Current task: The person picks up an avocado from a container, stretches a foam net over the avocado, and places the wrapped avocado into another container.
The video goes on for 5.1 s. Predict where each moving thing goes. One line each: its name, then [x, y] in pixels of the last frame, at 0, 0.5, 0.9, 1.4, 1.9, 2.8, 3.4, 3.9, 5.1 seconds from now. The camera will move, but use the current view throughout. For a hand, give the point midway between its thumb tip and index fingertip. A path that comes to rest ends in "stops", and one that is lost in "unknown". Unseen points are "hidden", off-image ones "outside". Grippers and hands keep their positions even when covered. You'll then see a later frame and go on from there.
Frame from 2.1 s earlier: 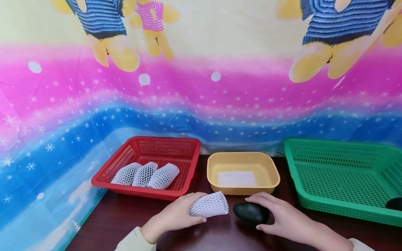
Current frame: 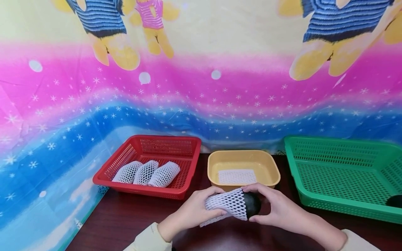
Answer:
dark green avocado: [243, 204] [240, 204] [238, 204] [234, 206] [231, 201] [230, 207] [230, 206] [229, 205] [193, 172]
white foam net sleeve: [226, 205] [227, 206] [228, 205] [232, 207] [233, 202] [234, 207] [233, 206] [232, 205] [197, 170]
left hand: [229, 204] [229, 205] [231, 206] [236, 207] [233, 201] [235, 208] [234, 208] [234, 208] [196, 173]
right hand: [247, 206] [248, 204] [250, 205] [248, 206] [248, 202] [248, 208] [243, 207] [243, 204] [274, 182]

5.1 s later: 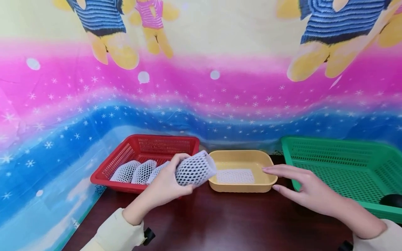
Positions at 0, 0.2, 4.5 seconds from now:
dark green avocado: [192, 171] [180, 161] [178, 175]
white foam net sleeve: [195, 169] [183, 158] [178, 175]
dark green avocado: [392, 202] [392, 202] [381, 178]
left hand: [194, 172] [183, 162] [176, 161]
right hand: [271, 181] [286, 177] [368, 173]

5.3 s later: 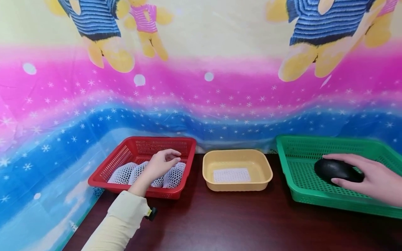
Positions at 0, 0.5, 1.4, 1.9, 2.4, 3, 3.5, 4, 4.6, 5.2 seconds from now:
dark green avocado: [337, 172] [305, 181] [269, 197] [252, 202] [248, 205] [245, 206] [244, 206] [242, 209] stops
white foam net sleeve: [232, 175] [232, 175] [232, 175] [232, 175] [236, 174] [235, 174] [234, 164] [233, 164] [233, 164] [229, 167]
left hand: [181, 158] [192, 160] [222, 155] [232, 164] [234, 173] [232, 175] [232, 167] [231, 167] [230, 167] [226, 170]
right hand: [330, 170] [298, 180] [263, 197] [247, 204] [243, 207] [242, 208] [243, 206] [244, 208] [247, 203] [257, 186]

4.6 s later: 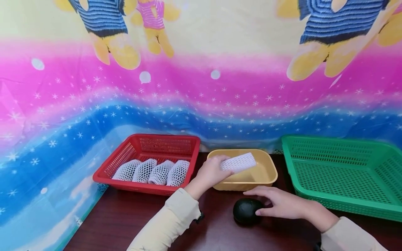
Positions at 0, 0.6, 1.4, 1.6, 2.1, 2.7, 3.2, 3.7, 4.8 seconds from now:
white foam net sleeve: [237, 164] [234, 166] [231, 183] [231, 187] [231, 189] [230, 196] [231, 201] [227, 202] [226, 203]
left hand: [235, 166] [231, 169] [230, 186] [229, 189] [232, 188] [227, 188] [228, 195] stops
right hand: [251, 203] [262, 187] [253, 187] [251, 189] [244, 198] [251, 205] [249, 213] [242, 209] [243, 209]

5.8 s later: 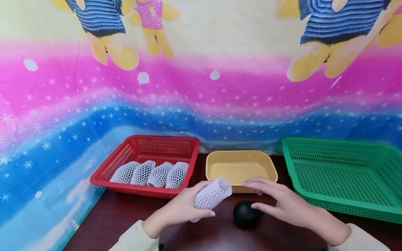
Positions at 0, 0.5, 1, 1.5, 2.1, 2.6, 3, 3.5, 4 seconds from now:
dark green avocado: [247, 213] [247, 213] [248, 214] [249, 215] [252, 202] [247, 199] [246, 199] [243, 201] [239, 202]
white foam net sleeve: [212, 196] [209, 199] [208, 201] [209, 200] [212, 203] [217, 203] [220, 200] [224, 201] [226, 203]
left hand: [218, 199] [213, 202] [211, 204] [212, 204] [215, 205] [220, 206] [224, 202] [229, 202] [233, 203]
right hand: [249, 197] [252, 210] [247, 214] [246, 216] [248, 205] [243, 201] [241, 201] [239, 202] [245, 203]

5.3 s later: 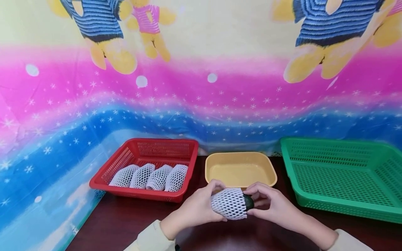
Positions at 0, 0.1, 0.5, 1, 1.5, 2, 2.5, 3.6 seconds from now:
dark green avocado: [234, 203] [234, 202] [234, 199] [229, 201] [228, 200] [228, 201] [228, 200] [174, 168]
white foam net sleeve: [229, 204] [229, 203] [227, 198] [229, 201] [230, 200] [231, 202] [231, 200] [176, 166]
left hand: [230, 204] [230, 204] [230, 198] [232, 201] [228, 199] [230, 202] [232, 202] [177, 169]
right hand: [247, 205] [248, 204] [250, 201] [247, 203] [250, 204] [249, 206] [246, 202] [268, 181]

